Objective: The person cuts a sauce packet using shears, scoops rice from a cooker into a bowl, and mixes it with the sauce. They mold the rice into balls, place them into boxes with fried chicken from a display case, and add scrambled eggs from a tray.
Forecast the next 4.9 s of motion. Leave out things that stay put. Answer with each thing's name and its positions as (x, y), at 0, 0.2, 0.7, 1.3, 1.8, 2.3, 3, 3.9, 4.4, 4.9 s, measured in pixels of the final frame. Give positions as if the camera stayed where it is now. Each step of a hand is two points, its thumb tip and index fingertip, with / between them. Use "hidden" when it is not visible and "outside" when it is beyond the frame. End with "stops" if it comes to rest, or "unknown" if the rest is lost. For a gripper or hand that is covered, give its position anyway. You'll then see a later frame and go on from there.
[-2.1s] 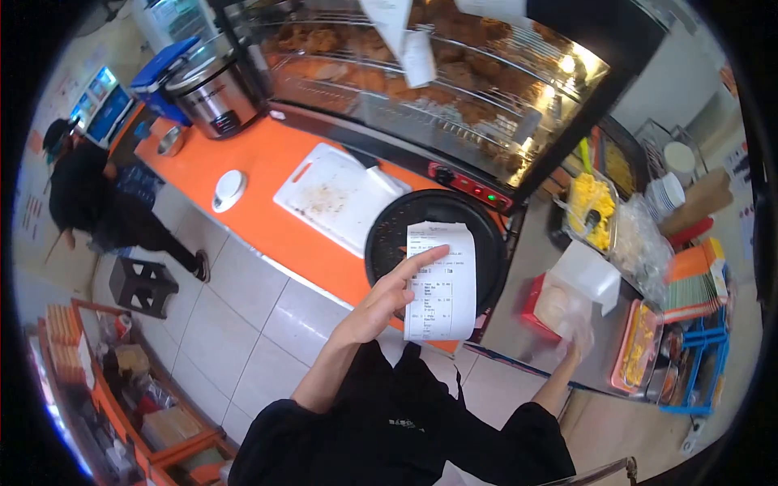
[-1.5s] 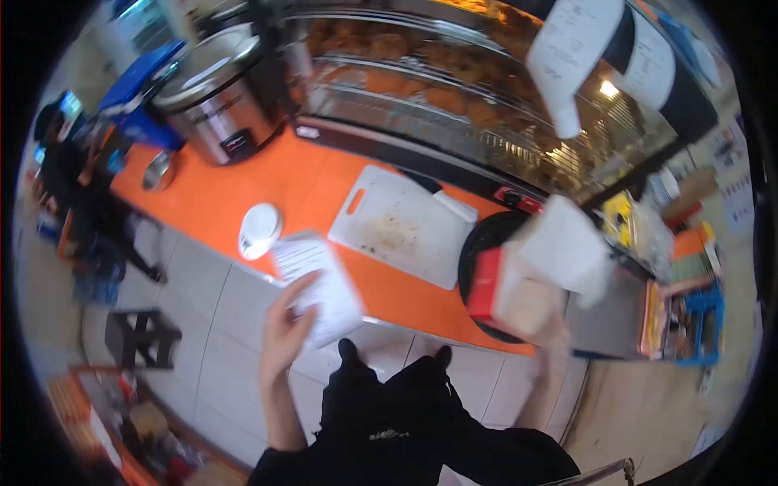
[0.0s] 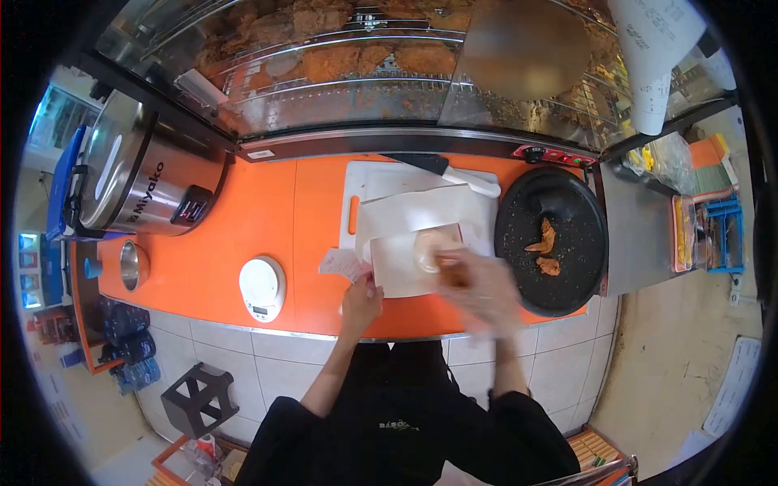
white paper order receipt: (344, 264) (355, 276) (362, 285) (565, 267) (330, 165) (182, 109) (187, 232) (191, 312) (186, 319) (183, 289)
red and white takeaway box with rice: (417, 256) (418, 246) (408, 252) (597, 247) (646, 230) stops
fried chicken piece: (452, 272) (393, 267) (382, 270) (578, 251) hidden hidden hidden hidden hidden hidden
fried chicken piece: hidden hidden hidden hidden hidden hidden hidden (236, 261) (248, 248) (169, 167)
fried chicken piece: hidden hidden hidden hidden hidden hidden hidden (294, 199) (360, 207) (360, 207)
sliding glass door of display case: (310, 73) (310, 73) (310, 73) (310, 73) (294, 65) (287, 50) (305, 21) stops
left hand: (384, 288)/(374, 275) (383, 289)/(373, 272) (379, 284)/(368, 266) (560, 276)/(556, 241) (285, 174)/(246, 157) (229, 108)/(204, 90) (191, 250)/(169, 243) (187, 317)/(170, 311) (180, 327)/(168, 323) (177, 300)/(164, 295)
right hand: (447, 275)/(453, 249) (384, 272)/(393, 252) (444, 261)/(447, 246) (629, 289)/(633, 276) (682, 221)/(689, 208) (295, 104)/(298, 81) (186, 79)/(183, 56) (286, 204)/(276, 175) (273, 264)/(264, 234) (222, 177)/(219, 162)

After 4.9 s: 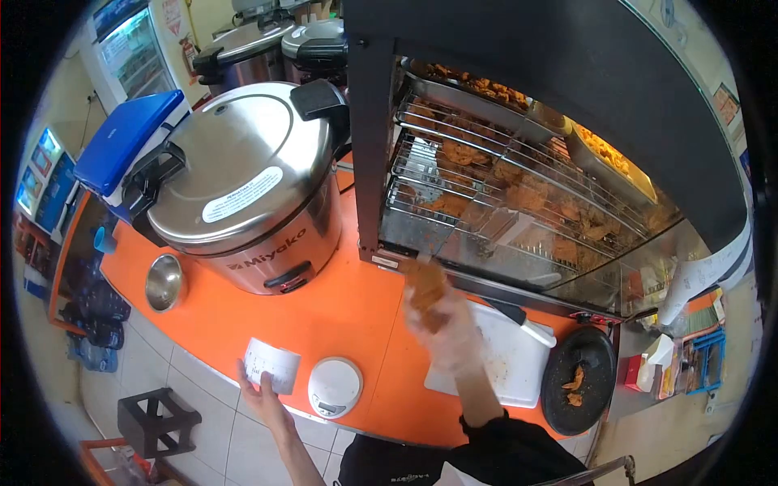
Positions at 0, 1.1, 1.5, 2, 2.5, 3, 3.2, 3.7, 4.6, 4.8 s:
white paper order receipt: (271, 366) (261, 366) (284, 342) (299, 349) (269, 359) (278, 352) (280, 361) (277, 367) (375, 441) (533, 433)
fried chicken piece: (465, 340) (465, 340) (465, 329) (431, 281) hidden hidden hidden hidden hidden hidden
fried chicken piece: hidden hidden hidden hidden hidden hidden hidden (503, 299) (559, 401) (582, 460)
left hand: (264, 376)/(238, 360) (255, 378)/(234, 365) (278, 354)/(253, 336) (293, 360)/(265, 340) (268, 369)/(244, 354) (274, 364)/(250, 349) (275, 372)/(250, 357) (275, 378)/(246, 361) (386, 452)/(349, 441) (537, 441)/(526, 427)
right hand: (434, 306)/(418, 284) (410, 169)/(441, 141) (466, 334)/(461, 320) (423, 289)/(435, 264) (462, 181)/(479, 155) (436, 244)/(436, 209) (436, 231)/(434, 206) (521, 293)/(530, 279) (572, 411)/(569, 392) (585, 463)/(587, 448)

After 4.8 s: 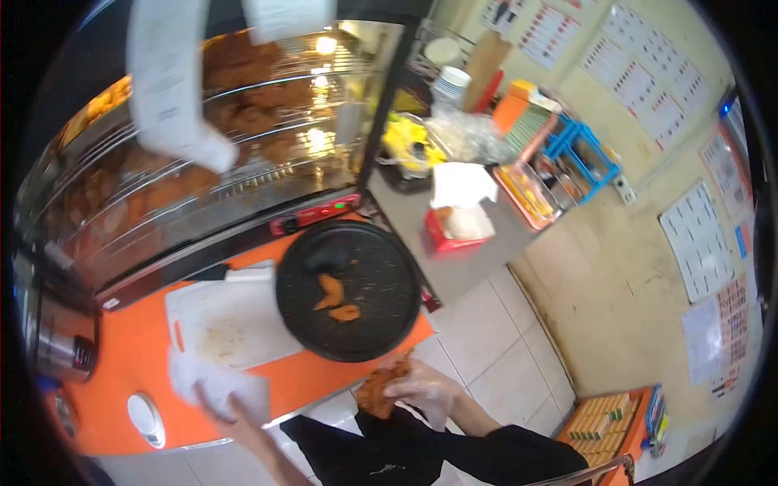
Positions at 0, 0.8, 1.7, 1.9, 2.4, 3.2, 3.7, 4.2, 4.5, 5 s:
white paper order receipt: (219, 386) (431, 217) (487, 168) (513, 140) (506, 126) (515, 138) (523, 155) (512, 173) (509, 169) (461, 229)
red and white takeaway box with rice: (459, 221) (471, 209) (488, 200) (481, 188) (481, 188) (481, 188) (481, 188) (481, 188) (481, 188) (477, 209)
fried chicken piece: (382, 388) (486, 211) stops
small plastic packet of green leaves: hidden hidden hidden hidden hidden (525, 139) (522, 195) (484, 182) (480, 187) (469, 209)
left hand: (232, 394)/(200, 382) (450, 234)/(438, 228) (494, 189)/(474, 163) (511, 164)/(493, 137) (512, 148)/(489, 129) (517, 162)/(505, 143) (521, 183)/(509, 161) (503, 193)/(492, 173) (502, 174)/(486, 176) (463, 248)/(454, 226)
right hand: (385, 392)/(380, 367) (501, 209)/(493, 202) (505, 203)/(502, 204) (511, 141)/(509, 143) (481, 156)/(474, 149) (524, 140)/(519, 137) (522, 194)/(526, 190) (495, 191)/(492, 184) (490, 196)/(487, 187) (496, 204)/(495, 206)

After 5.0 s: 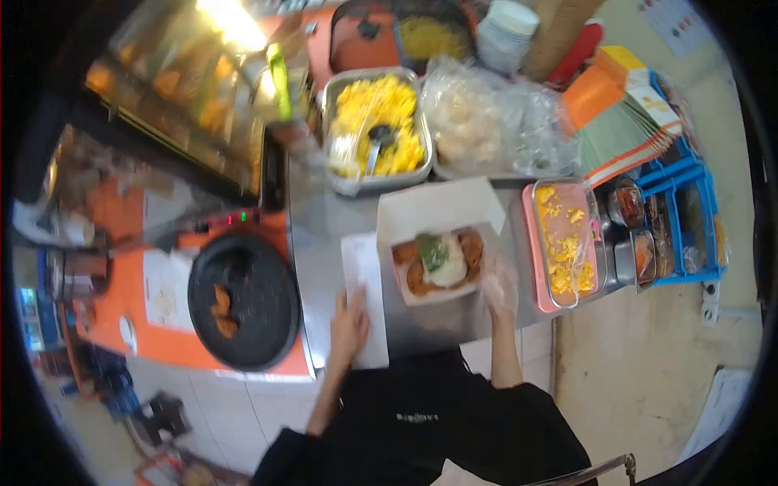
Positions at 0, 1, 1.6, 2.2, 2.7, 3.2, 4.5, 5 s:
white paper order receipt: (363, 298) hidden (416, 340) stops
red and white takeaway box with rice: (438, 260) (483, 248) stops
clear plastic bag of sauce cups: hidden (679, 167) (650, 146) (626, 154) (629, 156) (623, 159) (648, 154) (634, 153)
left hand: (363, 318)/(361, 287) (583, 251)/(588, 229) (639, 156)/(635, 144) (615, 125)/(611, 127) (629, 146)/(616, 142) (622, 147)/(612, 138) (631, 150)/(621, 140) (615, 142)/(607, 138)
right hand: (479, 261)/(484, 258) (651, 244)/(642, 242) (666, 224)/(663, 225) (656, 222)/(653, 220) (648, 234)/(645, 232) (660, 225)/(657, 224) (656, 162)/(651, 159) (642, 158)/(638, 153)

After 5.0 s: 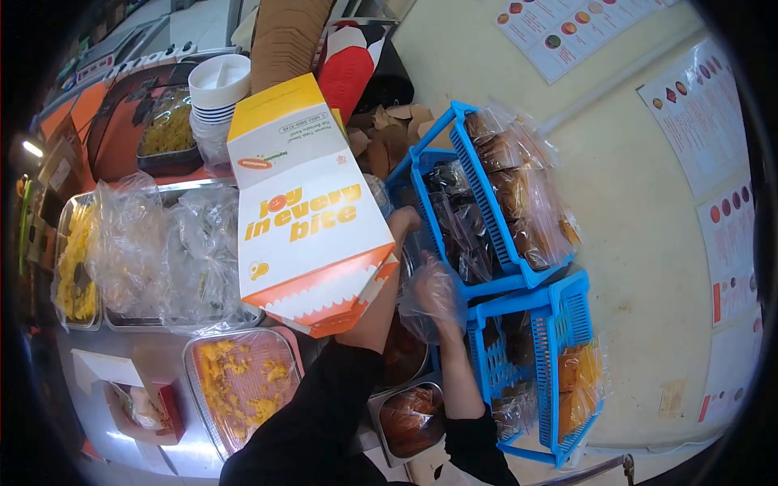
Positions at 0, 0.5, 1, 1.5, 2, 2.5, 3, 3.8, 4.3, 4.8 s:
left hand: (410, 232)/(402, 225) (417, 229)/(415, 225) (413, 224)/(408, 222) (410, 230)/(409, 229) (412, 232)/(408, 229) (414, 232)/(407, 226) (416, 228)/(406, 219) (420, 218)/(404, 207) (422, 200)/(387, 186) (416, 190)/(397, 185)
right hand: (422, 272)/(421, 261) (411, 251)/(413, 235) (410, 246)/(417, 226) (412, 248)/(421, 230) (417, 260)/(428, 242) (417, 261)/(426, 247) (411, 252)/(415, 247) (407, 230)/(412, 223) (409, 272)/(416, 258) (401, 232)/(410, 219)

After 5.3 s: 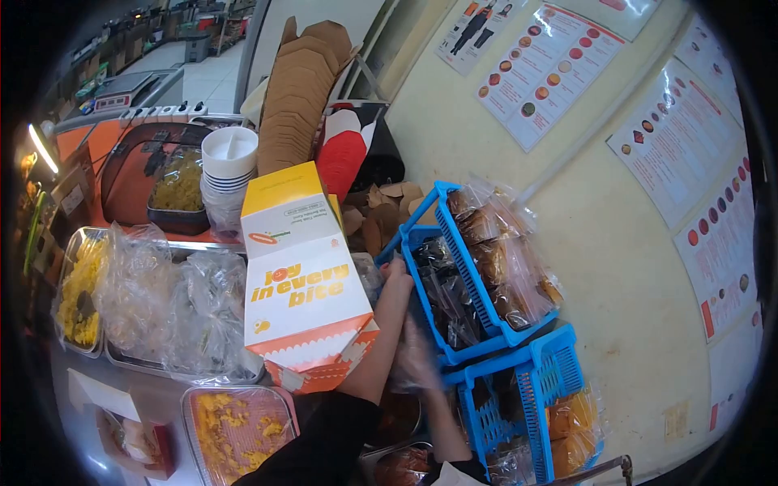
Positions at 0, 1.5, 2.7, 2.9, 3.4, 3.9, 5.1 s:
clear plastic bag of sauce cups: (413, 326) (381, 444) hidden hidden hidden hidden hidden
left hand: (405, 269)/(395, 272) outside unknown
right hand: (393, 332)/(402, 315) outside unknown

